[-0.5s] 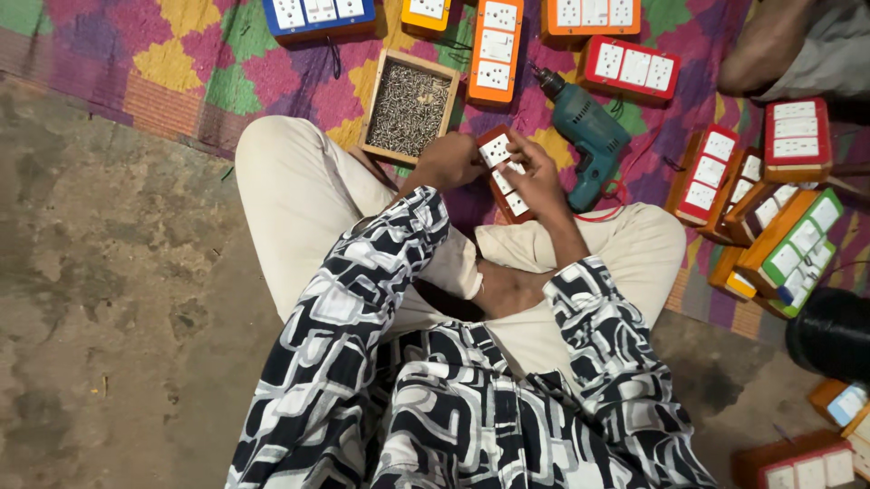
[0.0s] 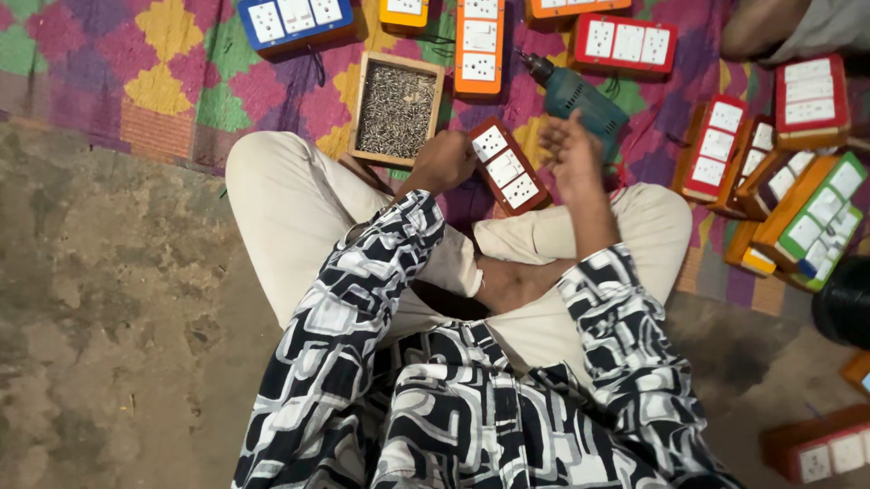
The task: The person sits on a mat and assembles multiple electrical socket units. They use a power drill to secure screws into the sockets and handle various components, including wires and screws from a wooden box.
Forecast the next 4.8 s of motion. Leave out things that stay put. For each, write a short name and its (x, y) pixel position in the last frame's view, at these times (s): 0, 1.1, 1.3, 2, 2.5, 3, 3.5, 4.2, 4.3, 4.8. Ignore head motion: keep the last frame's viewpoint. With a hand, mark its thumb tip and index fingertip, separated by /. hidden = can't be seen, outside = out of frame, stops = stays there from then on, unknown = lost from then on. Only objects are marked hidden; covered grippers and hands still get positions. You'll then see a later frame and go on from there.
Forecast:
dark red socket box with white sockets: (507, 167) (503, 168) (507, 172) (507, 172) (507, 172) (502, 171) (501, 171) (502, 164) (500, 164) (537, 76)
left hand: (472, 159)/(468, 156) (468, 153)/(456, 155) (478, 136)/(488, 150) (479, 129)/(498, 142) (446, 106)/(482, 145) (462, 143)/(453, 131) (464, 147)/(460, 143) (471, 142)/(452, 155) (472, 138)/(457, 151) (465, 174)/(441, 136)
right hand: (577, 101)/(546, 116) (590, 125)/(573, 136) (580, 128)/(570, 134) (501, 159)/(505, 153) (501, 122)/(506, 125) (492, 128)/(499, 133) (494, 134)/(501, 134) (485, 138)/(508, 128) (481, 180)/(515, 146) (513, 129)/(532, 114)

